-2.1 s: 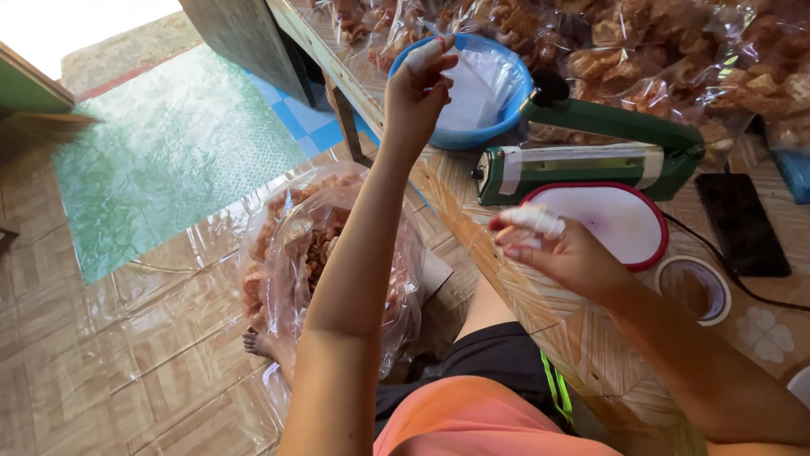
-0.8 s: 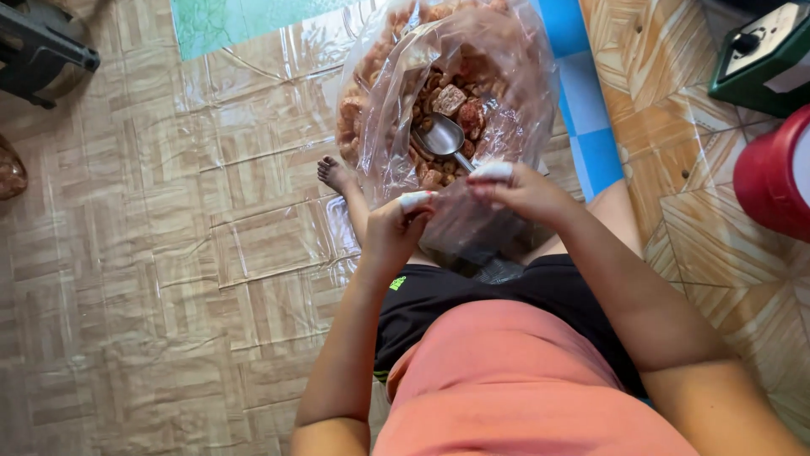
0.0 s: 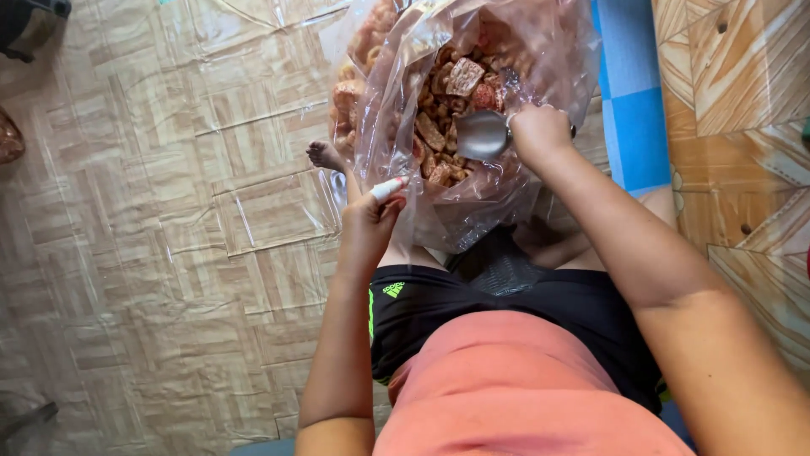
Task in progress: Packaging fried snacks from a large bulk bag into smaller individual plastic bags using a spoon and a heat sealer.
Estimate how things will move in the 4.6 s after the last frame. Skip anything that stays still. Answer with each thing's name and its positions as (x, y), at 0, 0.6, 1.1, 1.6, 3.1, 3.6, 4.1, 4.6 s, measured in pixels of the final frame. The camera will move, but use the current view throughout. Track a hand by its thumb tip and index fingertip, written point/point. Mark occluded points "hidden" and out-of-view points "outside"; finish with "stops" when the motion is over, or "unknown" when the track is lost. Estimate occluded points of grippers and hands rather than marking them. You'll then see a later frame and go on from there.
metal scoop: (483, 134) (455, 165) (446, 162) (516, 132) (522, 180) (514, 171) (540, 139) (463, 230)
small clear plastic bag: (405, 213) (408, 208) (401, 188) (432, 158) (486, 158) (498, 146) (446, 116) (450, 185)
left hand: (402, 203)/(402, 181) (402, 191)/(393, 179) (381, 188)/(377, 161) (421, 157)/(420, 123) (484, 151)/(481, 131) (486, 133)/(485, 84) (420, 127)/(406, 75) (420, 166)/(406, 93)
right hand: (523, 127)/(526, 130) (487, 158)/(489, 156) (477, 173)/(482, 161) (529, 165)/(539, 137) (570, 171)/(570, 171) (536, 148)/(547, 150) (581, 150)/(583, 137) (554, 159)/(563, 124)

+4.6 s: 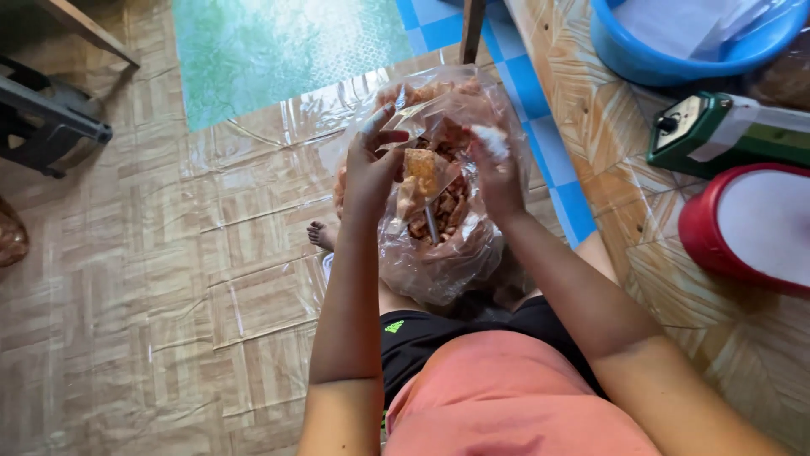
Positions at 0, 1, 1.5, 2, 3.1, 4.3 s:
small clear plastic bag: (420, 171) (476, 164) (422, 212) (463, 174) (390, 221) (588, 138)
left hand: (399, 155)/(389, 110) (452, 152)/(445, 102) (397, 169)/(389, 137) (457, 216)/(464, 152) (401, 232)/(388, 204) (574, 200)/(578, 141)
right hand: (485, 147)/(487, 126) (475, 198)/(474, 178) (438, 216)/(424, 177) (457, 143)/(457, 131) (443, 217)/(444, 200) (673, 198)/(717, 96)

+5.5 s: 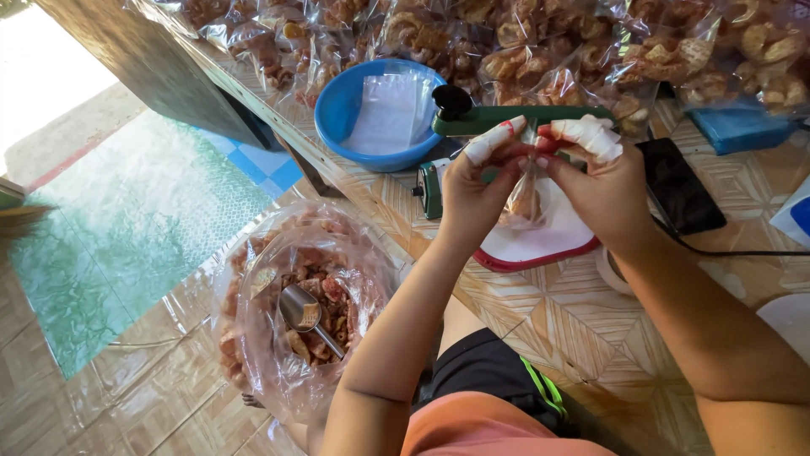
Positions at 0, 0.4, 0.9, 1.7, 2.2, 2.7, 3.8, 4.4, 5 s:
small clear plastic bag: (524, 193) (494, 186) (458, 186) (512, 188) (506, 192) (507, 180) (508, 197) hidden hidden
left hand: (533, 163)/(519, 125) (436, 159)/(413, 129) (391, 175)/(380, 151) (450, 135)/(466, 125) (479, 85)/(456, 112) (474, 78)/(461, 104) (492, 33)/(485, 50) (409, 142)/(395, 144) (381, 131)/(388, 101)
right hand: (527, 162)/(540, 133) (522, 137)/(518, 117) (435, 118)/(416, 127) (507, 122)/(488, 125) (488, 121)/(494, 119) (529, 150)/(527, 136) (529, 216)/(506, 180) unknown

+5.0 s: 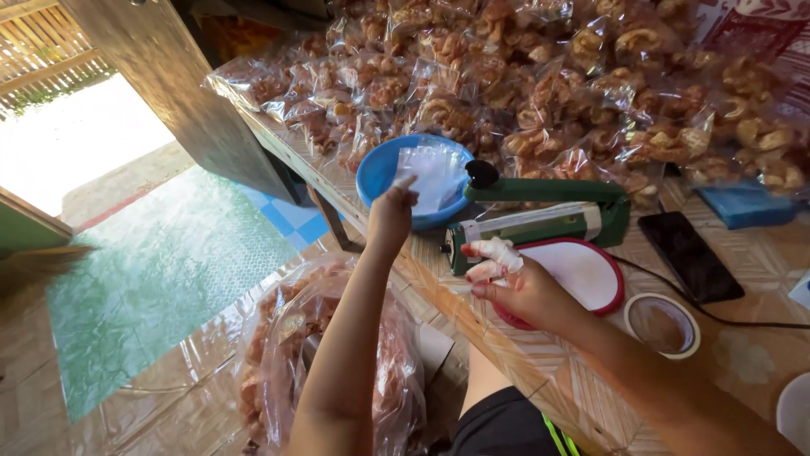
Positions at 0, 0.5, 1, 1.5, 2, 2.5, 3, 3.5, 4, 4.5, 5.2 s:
metal scoop: (312, 350) (312, 350) (312, 350) (312, 350) (312, 350) (319, 358) (354, 360) (344, 336) (316, 330) (325, 338) (317, 371)
small clear plastic bag: (428, 177) (413, 264) (326, 356) (318, 389) (311, 395) (283, 440) (291, 418) (298, 409) (305, 410) (306, 417) (295, 417)
left hand: (408, 202)/(416, 175) (383, 303)/(379, 238) (314, 380)/(290, 350) (315, 397)/(294, 374) (317, 403)/(303, 388) (285, 448)/(277, 431) (288, 427)/(291, 405) (298, 409)/(299, 398) (305, 413)/(304, 399) (310, 420)/(303, 404) (299, 430)/(292, 409)
right hand: (471, 290)/(469, 242) (418, 294)/(432, 218) (333, 353)/(335, 313) (305, 378)/(299, 342) (293, 390)/(299, 376) (336, 397)/(345, 387) (375, 359)/(382, 356) (366, 344)/(370, 340) (336, 333)/(336, 328) (353, 346)/(355, 344) (337, 390)/(339, 373)

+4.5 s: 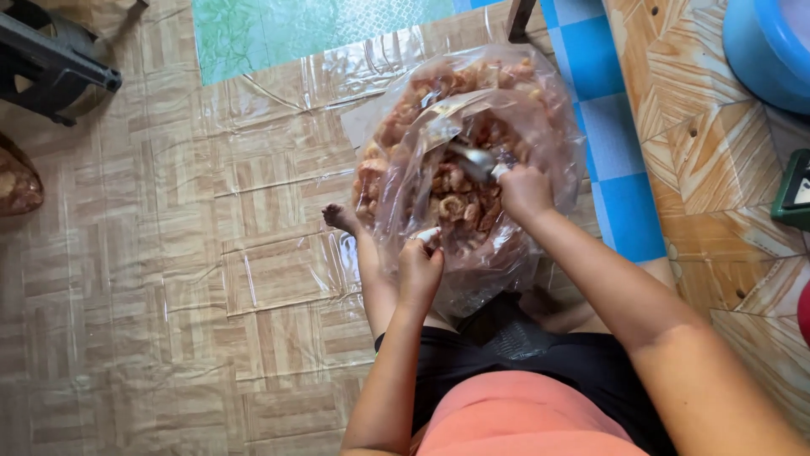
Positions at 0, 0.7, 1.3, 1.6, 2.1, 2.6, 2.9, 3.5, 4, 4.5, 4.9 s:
metal scoop: (477, 162) (455, 196) (472, 193) (500, 196) (510, 213) (513, 222) (505, 224) (509, 212) (503, 195) (479, 218) (479, 218)
small clear plastic bag: (437, 244) (430, 243) (428, 230) (440, 218) (455, 208) (467, 212) (473, 205) (488, 201) (462, 207) (554, 265) outside
left hand: (442, 253)/(440, 232) (432, 260)/(432, 236) (427, 245)/(429, 217) (437, 222)/(439, 196) (450, 209)/(454, 189) (467, 217)/(470, 190) (473, 209)/(475, 184) (473, 213)/(476, 194) (448, 211)/(457, 187) (552, 270)/(563, 251) outside
right hand: (505, 190)/(508, 189) (471, 229)/(476, 210) (486, 230)/(488, 212) (520, 240)/(522, 220) (542, 259)/(541, 232) (561, 244)/(587, 234) (541, 237)/(563, 222) (545, 210)/(549, 207) (532, 225)/(538, 214) (582, 254)/(597, 189) outside

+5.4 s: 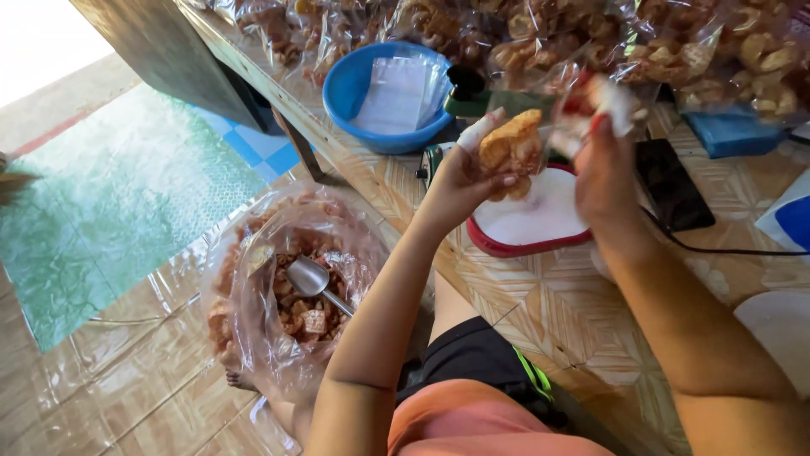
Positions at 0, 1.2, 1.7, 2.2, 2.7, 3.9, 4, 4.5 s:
small clear plastic bag: (513, 149) (533, 175) (515, 169) (466, 173) (522, 188) (521, 171) (521, 171) (525, 177)
green heat sealer: (532, 129) (532, 129) (532, 129) (532, 129) (532, 129) (517, 106) stops
left hand: (513, 180)/(501, 116) (544, 138)/(534, 102) (463, 137)/(444, 99) (400, 156)/(388, 134) (462, 131)/(462, 123) (498, 70)/(473, 92) (497, 71)/(474, 99) (493, 69)/(477, 102)
right hand: (596, 120)/(576, 87) (540, 140)/(561, 108) (553, 116)/(559, 84) (445, 105)/(419, 113) (522, 116)/(501, 116) (546, 92)/(544, 86) (552, 129)/(548, 119) (537, 172)/(519, 144)

